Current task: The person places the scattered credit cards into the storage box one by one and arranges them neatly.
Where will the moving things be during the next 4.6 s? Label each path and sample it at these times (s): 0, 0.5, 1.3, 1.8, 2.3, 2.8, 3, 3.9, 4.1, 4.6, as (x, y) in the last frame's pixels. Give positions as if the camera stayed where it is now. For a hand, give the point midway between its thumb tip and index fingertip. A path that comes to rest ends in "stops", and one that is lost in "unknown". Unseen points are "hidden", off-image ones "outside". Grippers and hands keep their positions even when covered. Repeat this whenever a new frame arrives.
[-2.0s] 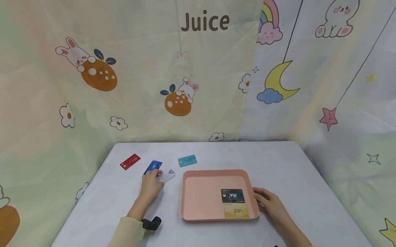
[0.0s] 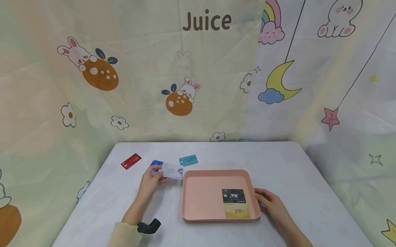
pale lavender card: (172, 172) (183, 174) (193, 175) (200, 176) (208, 178) (212, 179) (213, 180) (224, 180) (226, 180) (230, 180)
left hand: (163, 171) (173, 174) (183, 174) (191, 176) (201, 178) (207, 180) (209, 181) (217, 182) (220, 183) (223, 183)

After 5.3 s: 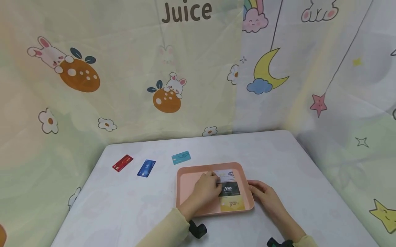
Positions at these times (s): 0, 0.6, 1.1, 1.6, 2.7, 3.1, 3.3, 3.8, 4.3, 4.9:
dark blue VIP card: (147, 168) (147, 168) (147, 168) (147, 168) (147, 168) (147, 167) (146, 167) (150, 165) (152, 165) (156, 165)
left hand: (222, 184) (217, 177) (199, 169) (179, 164) (148, 169) (143, 173) (143, 173) (146, 169) (145, 167) (149, 167)

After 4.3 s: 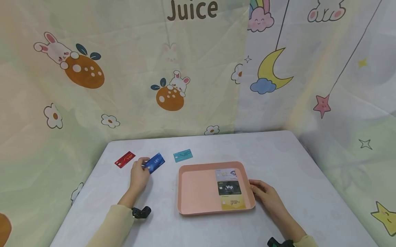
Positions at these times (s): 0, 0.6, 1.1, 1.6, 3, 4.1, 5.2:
dark blue VIP card: (154, 163) (158, 163) (162, 165) (168, 165) (190, 178) (199, 191) (203, 199)
left hand: (147, 164) (151, 164) (153, 163) (158, 164) (181, 174) (192, 185) (196, 195)

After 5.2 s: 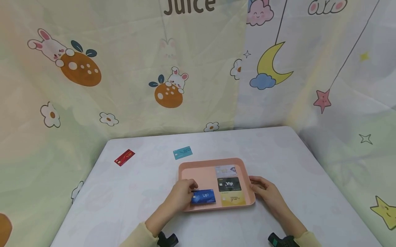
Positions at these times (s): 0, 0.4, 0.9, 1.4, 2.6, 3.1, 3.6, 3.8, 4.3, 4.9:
left hand: (196, 192) (198, 195) (198, 195) (198, 193) (183, 164) (177, 160) stops

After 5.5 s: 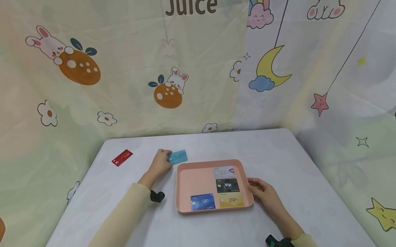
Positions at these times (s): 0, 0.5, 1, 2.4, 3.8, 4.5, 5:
teal VIP card: (178, 157) (179, 158) (179, 155) (201, 179) (201, 185) stops
left hand: (171, 159) (173, 160) (173, 156) (195, 176) (197, 182) stops

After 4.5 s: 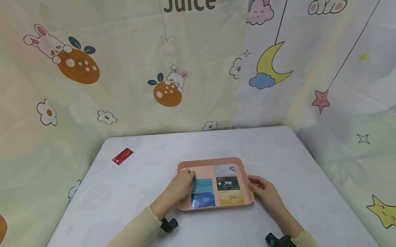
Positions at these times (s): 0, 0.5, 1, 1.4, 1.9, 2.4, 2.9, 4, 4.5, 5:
left hand: (196, 183) (195, 183) (195, 181) (195, 180) (191, 171) (178, 165) (162, 160) (124, 163) (120, 160) (120, 159)

